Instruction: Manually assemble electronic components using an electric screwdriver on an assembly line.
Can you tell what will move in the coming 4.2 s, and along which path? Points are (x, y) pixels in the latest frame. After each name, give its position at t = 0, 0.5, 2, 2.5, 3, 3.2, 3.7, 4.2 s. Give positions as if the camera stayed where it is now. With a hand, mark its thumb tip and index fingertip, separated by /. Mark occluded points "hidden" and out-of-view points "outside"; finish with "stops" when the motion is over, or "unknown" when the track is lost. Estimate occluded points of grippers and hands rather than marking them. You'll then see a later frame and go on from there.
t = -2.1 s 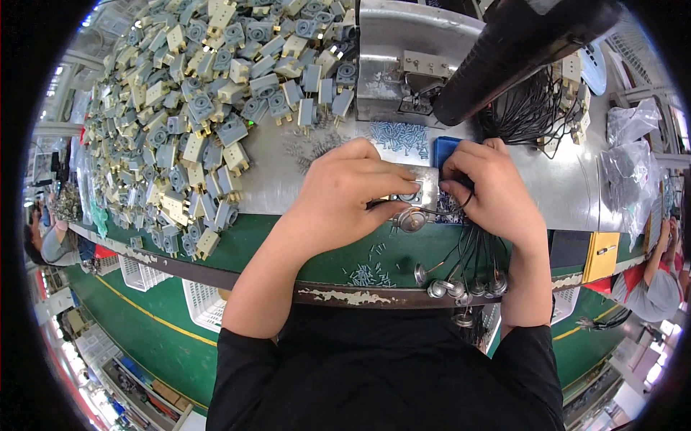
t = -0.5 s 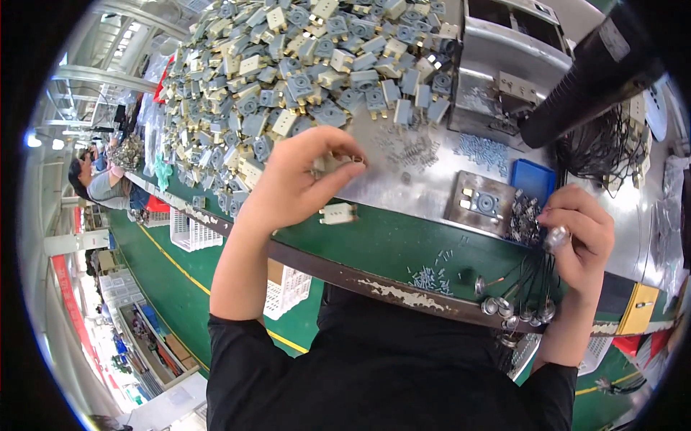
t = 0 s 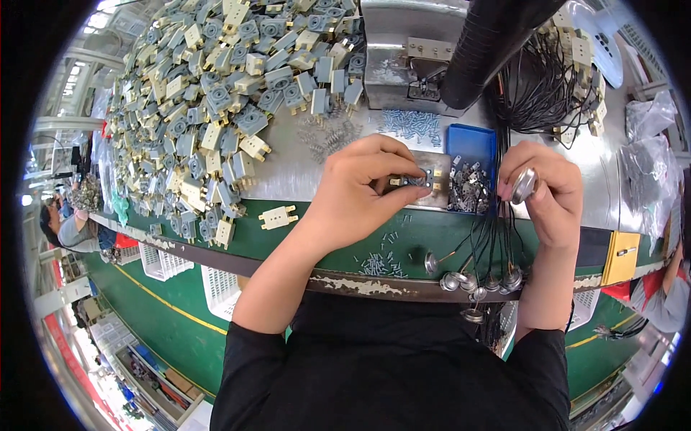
black electric screwdriver: (491, 38) (491, 38) (491, 38) (491, 38) (491, 38) (491, 38) (491, 38) (527, 23)
round metal capsule with black wire: (524, 185) (474, 165) (421, 181) stops
left hand: (416, 192)/(418, 173) (419, 195)/(415, 169) (422, 198)/(430, 168) (423, 195)/(429, 166) (426, 191)/(428, 165) (424, 192)/(428, 163) (423, 194)/(428, 166) (422, 194)/(432, 169)
right hand: (530, 197)/(503, 192) (492, 184)/(489, 169) (460, 179)/(454, 171) (463, 179)/(451, 168) (458, 171)/(448, 166) (451, 165)/(455, 142) (448, 175)/(454, 158) (591, 42)/outside

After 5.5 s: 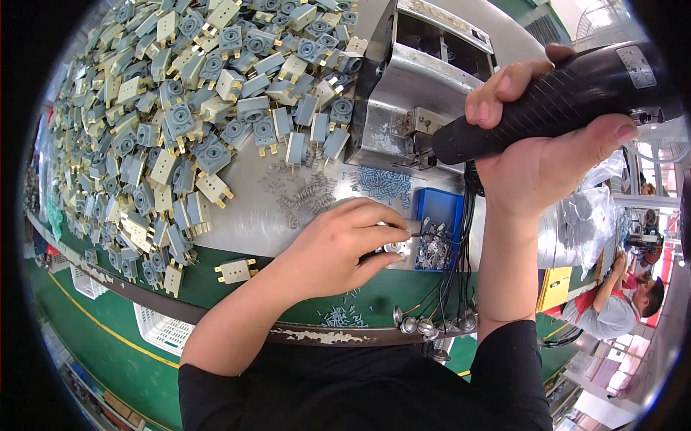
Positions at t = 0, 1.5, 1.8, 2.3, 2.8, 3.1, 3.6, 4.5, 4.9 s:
black electric screwdriver: (559, 99) (528, 255) (526, 260) (567, 122) (557, 94) (549, 95) (571, 108) (558, 96) (558, 94)
right hand: (653, 186)/(545, 42) (578, 337)/(518, 200) (564, 342)/(506, 200) (655, 198)/(572, 49) (643, 143)/(539, 27) (640, 149)/(526, 26) (656, 168)/(557, 29) (642, 145)/(533, 25) (642, 144)/(535, 28)

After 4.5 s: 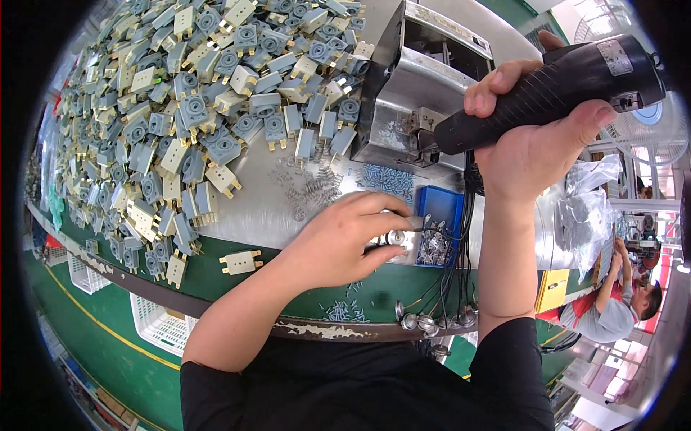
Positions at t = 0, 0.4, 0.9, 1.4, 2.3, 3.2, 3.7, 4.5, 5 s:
black electric screwdriver: (548, 94) (548, 92) (540, 99) (557, 101) (552, 175) (494, 224) (484, 231) (509, 142) (520, 123)
round metal capsule with black wire: hidden (396, 236) (396, 236) (399, 236) (402, 236) (396, 236) (394, 236) (402, 252) (408, 247)
grey and cream switch housing: hidden (390, 239) (391, 240) (393, 239) (396, 239) (391, 239) (389, 239) (394, 254) (400, 248)
right hand: (625, 130)/(527, 31) (625, 129)/(529, 34) (617, 145)/(514, 29) (632, 145)/(535, 29) (662, 224)/(533, 61) (576, 317)/(488, 129) (556, 323)/(471, 165) (495, 182)/(474, 161) (425, 265)/(421, 237)

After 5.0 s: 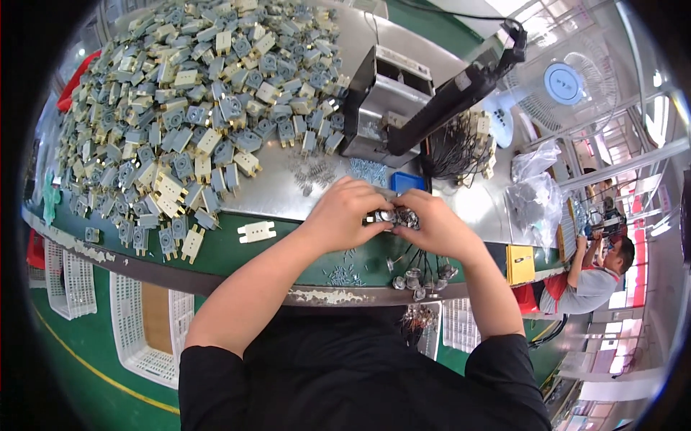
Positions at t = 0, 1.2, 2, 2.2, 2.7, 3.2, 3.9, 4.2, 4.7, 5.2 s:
round metal capsule with black wire: (387, 215) (368, 207) hidden hidden hidden hidden hidden hidden hidden hidden
grey and cream switch housing: (381, 218) (361, 209) (482, 154) (449, 168) (417, 183) (414, 192) (491, 130) (503, 146) hidden hidden
round metal capsule with black wire: hidden hidden (460, 263) (460, 263) (460, 263) (460, 263) (460, 263) (460, 263) (460, 263) (475, 269)
left hand: (383, 227)/(386, 210) (374, 219)/(362, 192) (373, 237)/(368, 222) (375, 224)/(371, 202) (402, 195)/(409, 163) (405, 201)/(414, 172) (399, 263)/(408, 241) (396, 274)/(410, 256) (413, 282)/(422, 262) (412, 271)/(400, 258)
right hand: (402, 228)/(395, 205) (377, 226)/(383, 202) (484, 158)/(462, 157) (446, 181)/(438, 164) (419, 199)/(416, 155) (415, 209)/(410, 166) (485, 128)/(504, 124) (493, 140)/(506, 137) (434, 216)/(437, 220) (439, 218)/(434, 215)

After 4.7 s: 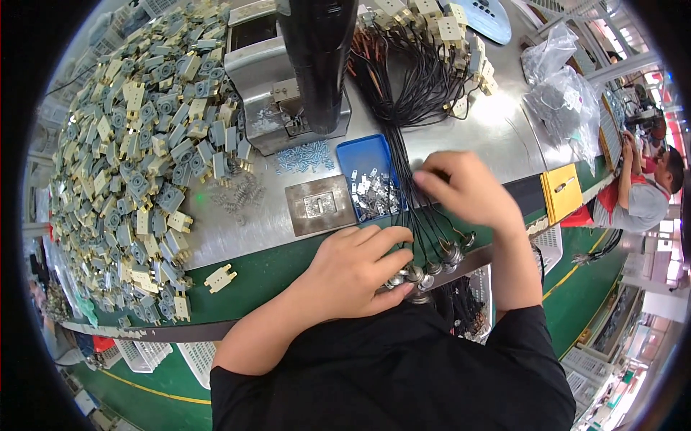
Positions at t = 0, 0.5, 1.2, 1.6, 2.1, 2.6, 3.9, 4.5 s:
round metal capsule with black wire: (469, 239) (494, 244) (302, 223) (317, 216) (334, 207) (337, 239) (330, 211) (311, 194)
left hand: (404, 284)/(409, 257) (393, 278)/(372, 267) (324, 224)/(320, 222) (292, 198)/(288, 213) (323, 212)/(346, 190) (337, 265)/(339, 223) (327, 222)/(329, 209) (305, 196)/(304, 181)
right hand: (423, 177)/(432, 178) (434, 176)/(427, 172) (345, 215)/(345, 202) (347, 206)/(337, 196) (361, 204)/(354, 193) (361, 225)/(353, 202) (355, 205)/(344, 190) (353, 207)/(328, 183)

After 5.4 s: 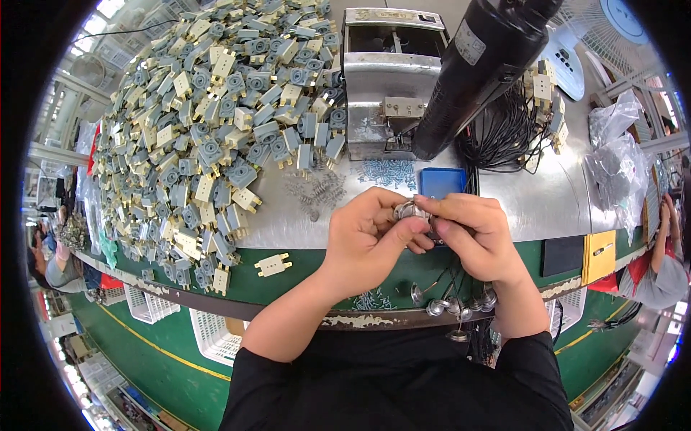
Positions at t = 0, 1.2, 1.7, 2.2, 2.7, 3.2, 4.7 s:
round metal capsule with black wire: (410, 213) (427, 229) (461, 218) (467, 229) (447, 237) (438, 239) (400, 222)
grey and cream switch housing: hidden (304, 277) (388, 231) (400, 220) (398, 221) (398, 221) (391, 225)
left hand: (415, 222)/(410, 206) (317, 296)/(293, 250) (389, 248)/(393, 219) (393, 237)/(402, 221) (361, 184)/(361, 164) (363, 175)/(364, 165) (400, 234)/(404, 203)
right hand: (437, 233)/(418, 197) (448, 214)/(449, 206) (456, 192)/(467, 189) (459, 201)/(459, 189) (454, 215)/(453, 204) (457, 227)/(447, 221) (430, 219)/(426, 212)

